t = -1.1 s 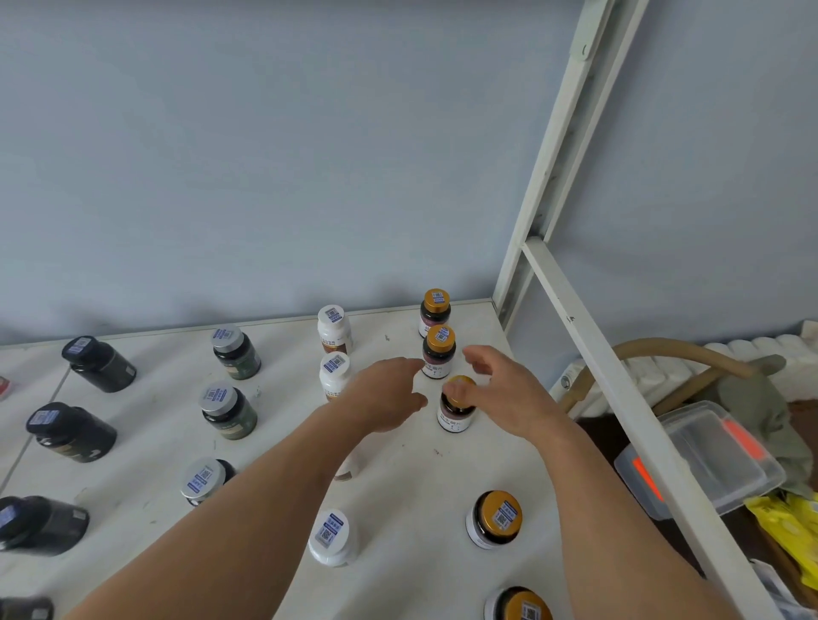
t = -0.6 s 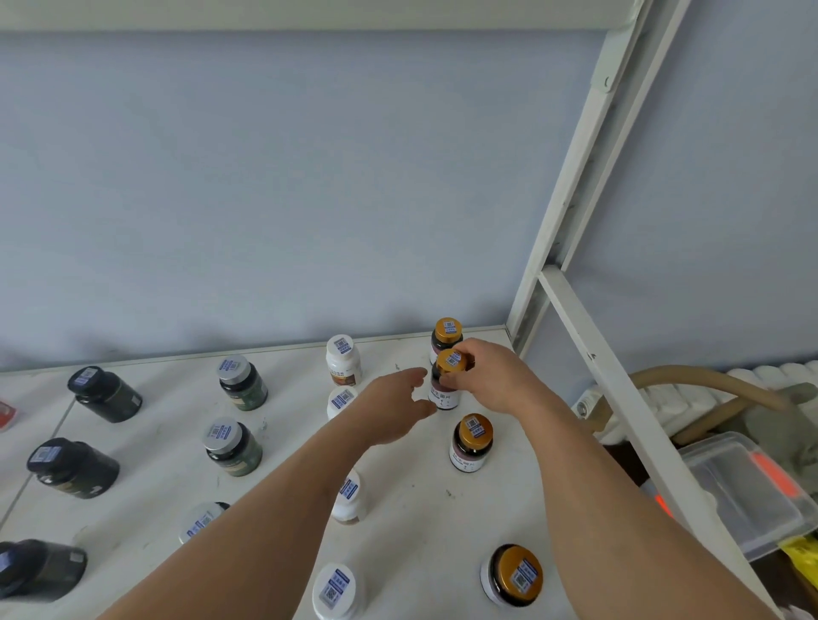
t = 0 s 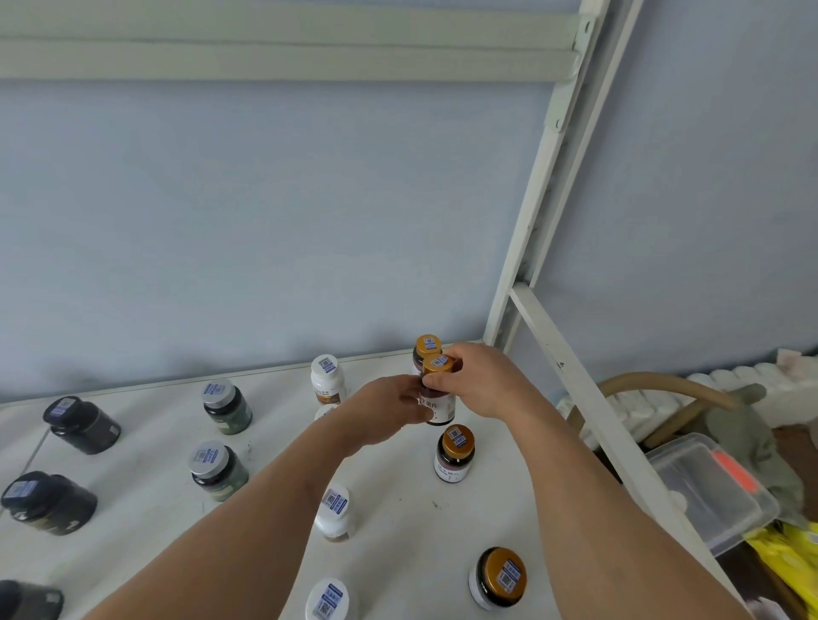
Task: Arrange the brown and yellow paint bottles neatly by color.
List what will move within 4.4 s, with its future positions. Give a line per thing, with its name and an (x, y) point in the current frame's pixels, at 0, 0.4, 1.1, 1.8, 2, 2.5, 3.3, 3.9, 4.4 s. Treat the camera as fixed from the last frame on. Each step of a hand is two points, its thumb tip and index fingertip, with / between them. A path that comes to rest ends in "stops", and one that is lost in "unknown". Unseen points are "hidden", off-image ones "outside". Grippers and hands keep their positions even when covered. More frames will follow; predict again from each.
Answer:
brown bottle with yellow cap: (426, 353) (426, 353) (426, 353) (426, 350) (428, 342) (435, 329) (430, 335) (426, 348) (426, 350)
left hand: (430, 412)/(435, 388) (423, 406)/(419, 373) (419, 381)/(413, 351) (416, 370)/(406, 341) (420, 369)/(410, 341) (429, 358)/(427, 330) (423, 371)/(419, 335) (417, 382)/(414, 340) (390, 343)/(395, 311)
right hand: (423, 375)/(432, 366) (425, 380)/(434, 365) (433, 351)/(453, 330) (420, 355)/(424, 337) (422, 343)/(428, 327) (422, 315)/(437, 309) (421, 326)/(433, 322) (417, 353)/(424, 334) (414, 321)/(426, 297)

